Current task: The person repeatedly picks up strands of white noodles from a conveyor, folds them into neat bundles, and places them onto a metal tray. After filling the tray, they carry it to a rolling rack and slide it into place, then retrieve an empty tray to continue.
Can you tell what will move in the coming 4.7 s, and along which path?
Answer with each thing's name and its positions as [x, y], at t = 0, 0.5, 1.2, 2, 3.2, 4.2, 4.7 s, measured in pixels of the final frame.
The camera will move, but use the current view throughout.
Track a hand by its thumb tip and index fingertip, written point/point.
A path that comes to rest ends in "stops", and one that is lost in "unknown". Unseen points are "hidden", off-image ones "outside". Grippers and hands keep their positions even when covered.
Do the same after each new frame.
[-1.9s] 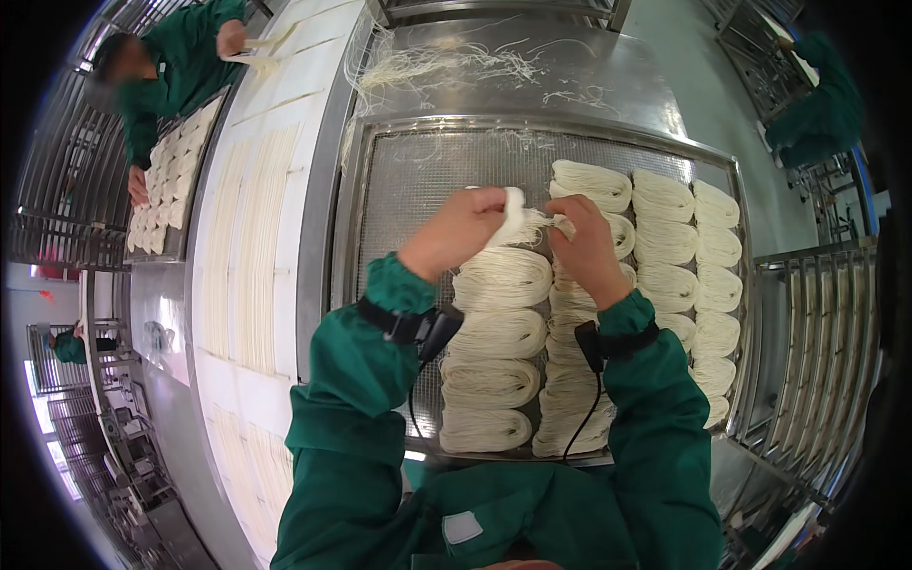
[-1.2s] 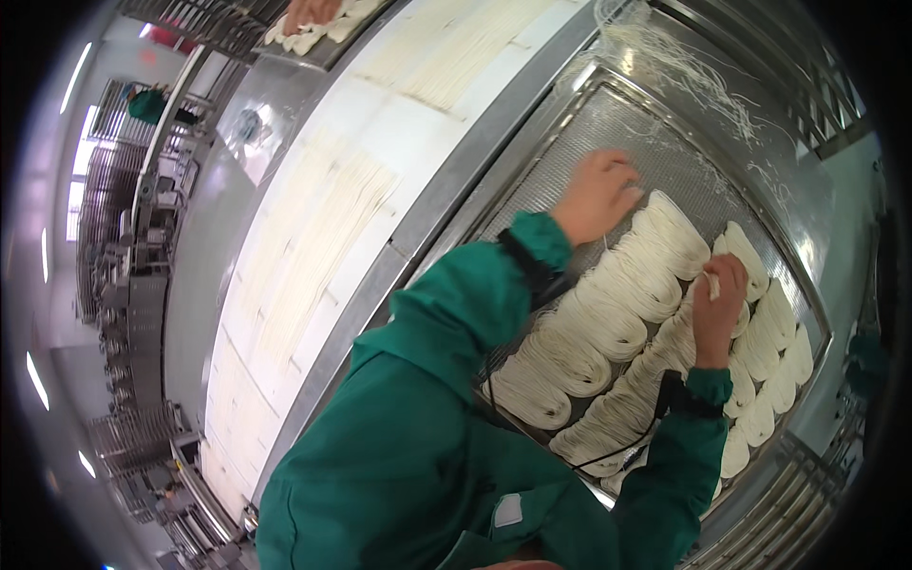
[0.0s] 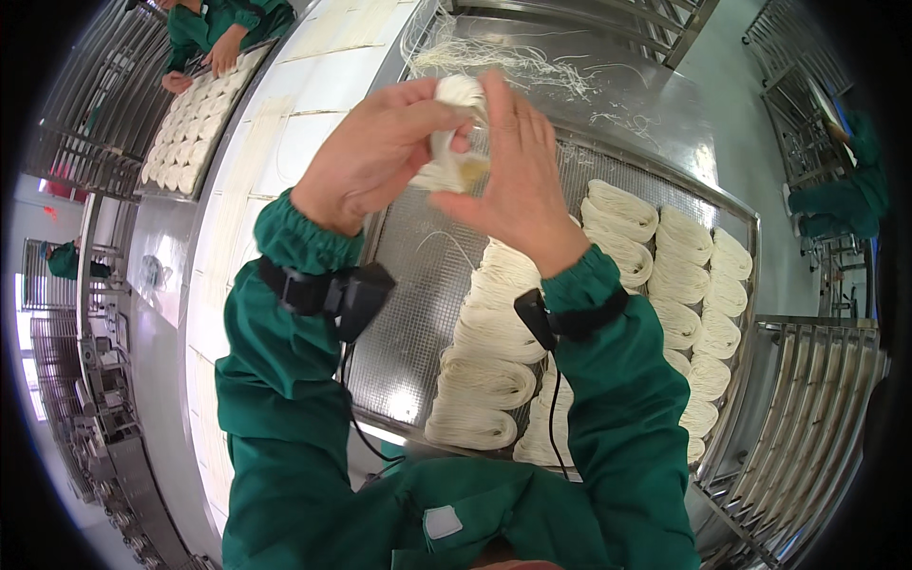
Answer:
white noodle bundle: [456, 135] [502, 166] [539, 184] stops
white noodle bundle: hidden hidden hidden [299, 157] [373, 397] [385, 402] [385, 402]
white noodle bundle: hidden hidden hidden hidden hidden [244, 445] [241, 337]
left hand: [451, 108]/[465, 113] [455, 135]/[459, 140] [518, 154]/[521, 147] [294, 199]/[281, 204] [338, 401]/[343, 385] [301, 419]/[267, 388] [245, 366]/[252, 371]
right hand: [453, 186]/[489, 84] [570, 190]/[557, 169] [574, 191]/[573, 185] [588, 241]/[588, 232] [441, 403]/[422, 388] [434, 418]/[428, 411] [442, 418]/[435, 412]

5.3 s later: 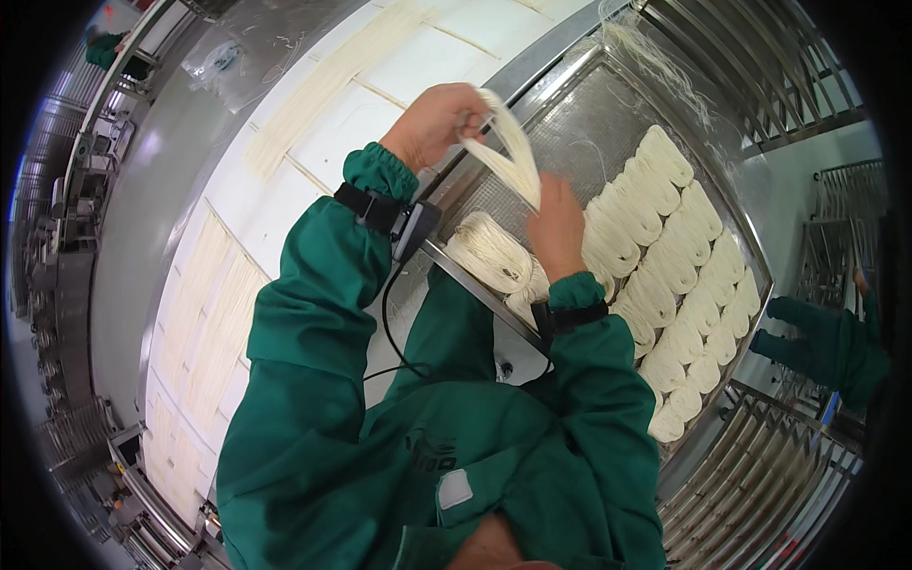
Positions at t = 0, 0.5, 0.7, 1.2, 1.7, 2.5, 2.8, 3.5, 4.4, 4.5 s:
white noodle bundle: [510, 150] [534, 201] [533, 221] [524, 212] stops
white noodle bundle: hidden hidden hidden [314, 190] [397, 88] [530, 140] [568, 150] [533, 145] [562, 174] [562, 174]
left hand: [487, 107]/[482, 116] [528, 211]/[534, 206] [533, 211]/[544, 204] [435, 190]/[438, 151] [368, 127]/[354, 131] [491, 105]/[489, 108] [558, 146]/[561, 142] [504, 114]/[509, 114] [496, 128]/[504, 103] [476, 131]/[485, 101]
right hand: [534, 211]/[539, 174] [557, 235]/[563, 212] [552, 238]/[557, 223] [569, 239]/[571, 235] [572, 242]/[573, 235] [574, 195]/[573, 177] [574, 196]/[596, 158] [574, 197]/[570, 169] [599, 209]/[602, 195] [602, 210]/[604, 196]

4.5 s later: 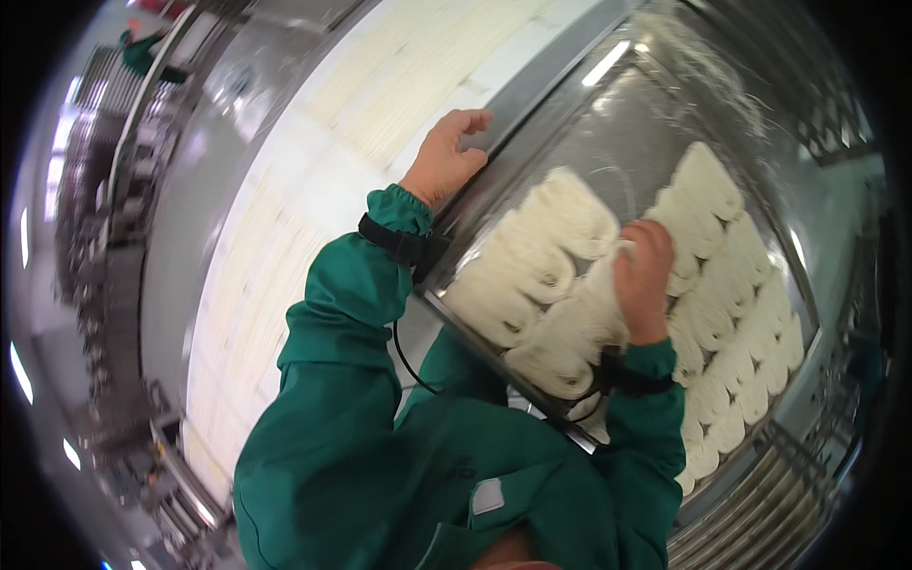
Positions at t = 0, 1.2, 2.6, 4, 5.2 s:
white noodle bundle: hidden [483, 118] [613, 175] stops
white noodle bundle: hidden hidden hidden [635, 58] [641, 141]
left hand: [480, 161]/[490, 123] [491, 111]/[502, 111] [590, 144]/[604, 133] [613, 15]/[628, 22] [608, 104]/[621, 92]
right hand: [627, 253]/[629, 236] [591, 187]/[642, 130] [644, 201]/[645, 195] [652, 122]/[655, 89] [671, 169]/[670, 159]

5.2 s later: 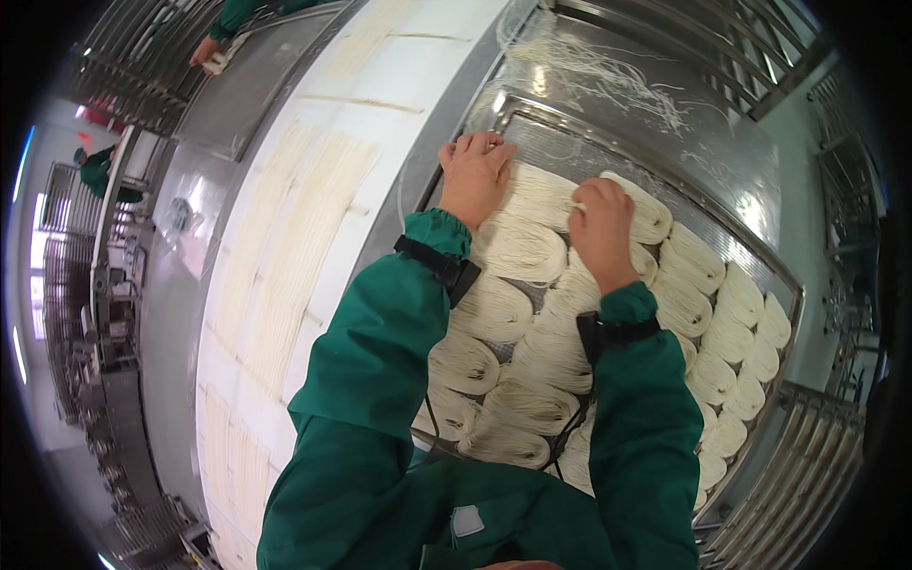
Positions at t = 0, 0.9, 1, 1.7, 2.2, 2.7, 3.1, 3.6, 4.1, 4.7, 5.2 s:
metal mesh tray: [584, 313] [584, 313] [584, 313] [584, 313] [584, 313] [584, 313] [610, 292] [595, 292] [655, 407] [670, 451] [703, 445]
white noodle bundle: [641, 264] [641, 264] [641, 264] [641, 264] [641, 264] [641, 264] [612, 241] [602, 224] [745, 387] [742, 445] hidden
white noodle bundle: [643, 211] [643, 211] [643, 211] [643, 211] [643, 211] [643, 211] [640, 215] [635, 191] [767, 393] [754, 451] hidden
white noodle bundle: [447, 413] [447, 413] [447, 413] [447, 413] [447, 413] [447, 413] [425, 392] [401, 358] [633, 299] [705, 376] [748, 383]
white noodle bundle: [463, 363] [463, 363] [463, 363] [463, 363] [463, 363] [463, 363] [449, 340] [427, 305] [675, 297] [722, 376] [760, 389]
white noodle bundle: [492, 308] [492, 308] [492, 308] [492, 308] [492, 308] [492, 308] [482, 293] [465, 257] [714, 306] [738, 387] [771, 401]
white noodle bundle: [519, 249] [519, 249] [519, 249] [519, 249] [519, 249] [519, 249] [517, 244] [507, 207] [745, 319] [752, 398] hidden
white noodle bundle: [539, 197] [535, 197] [535, 197] [535, 197] [535, 197] [535, 197] [544, 193] [540, 161] [765, 324] [761, 404] hidden
white noodle bundle: hidden [414, 116] [477, 100] [541, 139] [557, 151] [571, 155] [575, 169] [578, 134] [787, 337] [772, 417] hidden
left hand: [497, 168]/[507, 150] [429, 86]/[436, 95] [485, 71]/[491, 77] [512, 108]/[519, 108] [523, 126]/[531, 120] [445, 338]/[445, 339] [429, 390]/[444, 390] [412, 364]/[425, 356] [642, 385]/[652, 364] [699, 421]/[700, 413] [705, 452]/[710, 442]
right hand: [582, 211]/[578, 201] [554, 157]/[566, 109] [516, 132]/[548, 69] [594, 164]/[587, 148] [582, 166]/[582, 159] [735, 389]/[752, 387] [726, 437]/[715, 438] [707, 458]/[692, 461] [606, 555]/[584, 556] [620, 567]/[603, 567] [671, 539]/[668, 545]

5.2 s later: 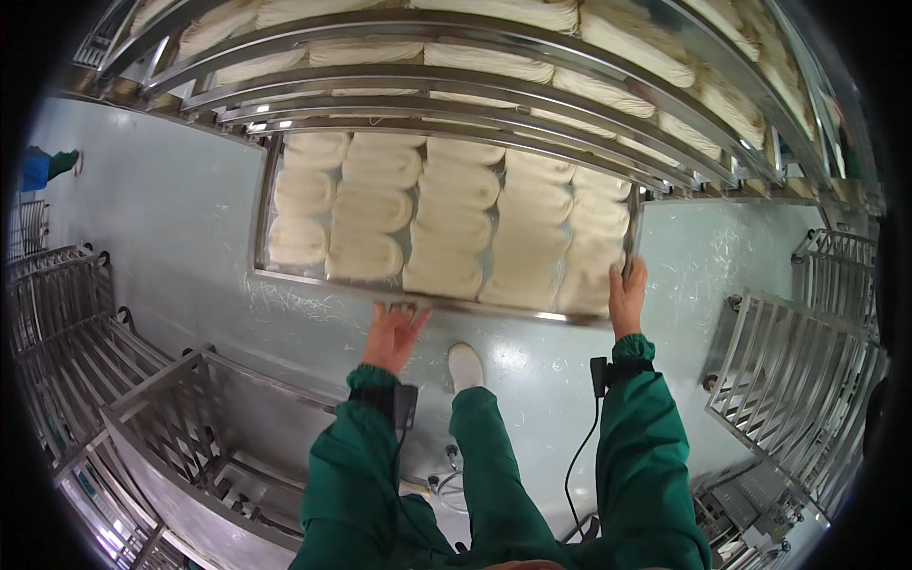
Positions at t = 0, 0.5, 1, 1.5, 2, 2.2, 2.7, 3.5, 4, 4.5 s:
metal mesh tray: [453, 199] [482, 159] hidden hidden hidden hidden hidden hidden hidden hidden
metal mesh tray: hidden hidden [462, 182] [401, 337] [278, 452] [301, 498] [293, 507] [298, 520] stops
left hand: [403, 315]/[392, 295] [420, 169]/[412, 153] [425, 208]/[428, 213] [386, 476]/[393, 451] outside outside outside outside outside outside
right hand: [612, 268]/[629, 258] [563, 178]/[588, 157] [565, 181]/[592, 158] [626, 353]/[625, 375] [479, 374]/[498, 375] [331, 424]/[363, 409] [264, 464]/[255, 419] [312, 530]/[280, 521] [324, 546]/[289, 533] outside

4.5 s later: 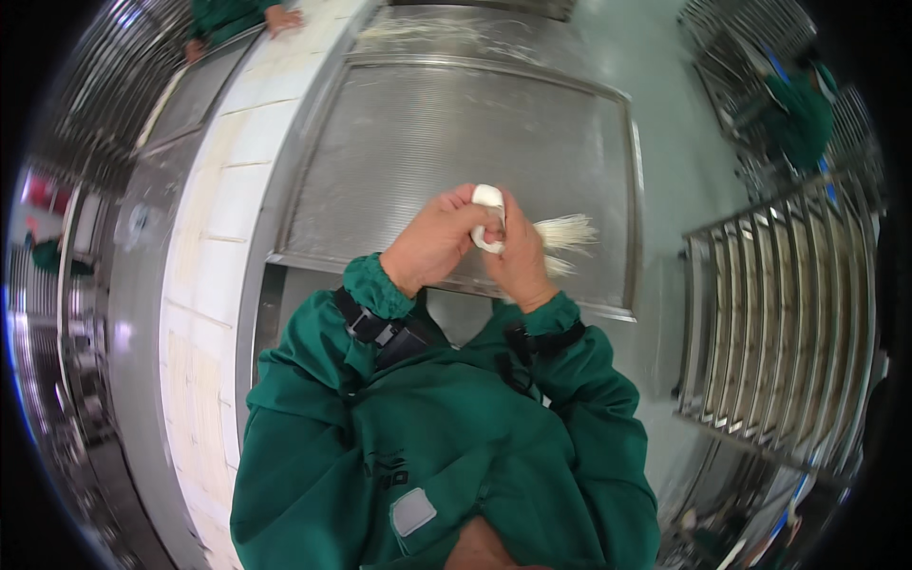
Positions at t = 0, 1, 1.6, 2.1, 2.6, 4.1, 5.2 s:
white noodle bundle: [499, 221] [598, 285] [589, 282] stops
white noodle bundle: hidden hidden hidden [255, 150] [311, 125] [585, 255] [606, 249]
left hand: [489, 214]/[496, 208] [594, 270]/[599, 260] [467, 224]/[467, 206] [253, 185]/[231, 185] [342, 118]/[348, 123] [578, 229]/[581, 224] [222, 274]/[216, 280]
right hand: [493, 246]/[500, 192] [618, 300]/[620, 290] [629, 290]/[641, 274] [641, 300]/[659, 284] [569, 222]/[592, 193] [613, 260]/[614, 254] [634, 249]/[651, 237]

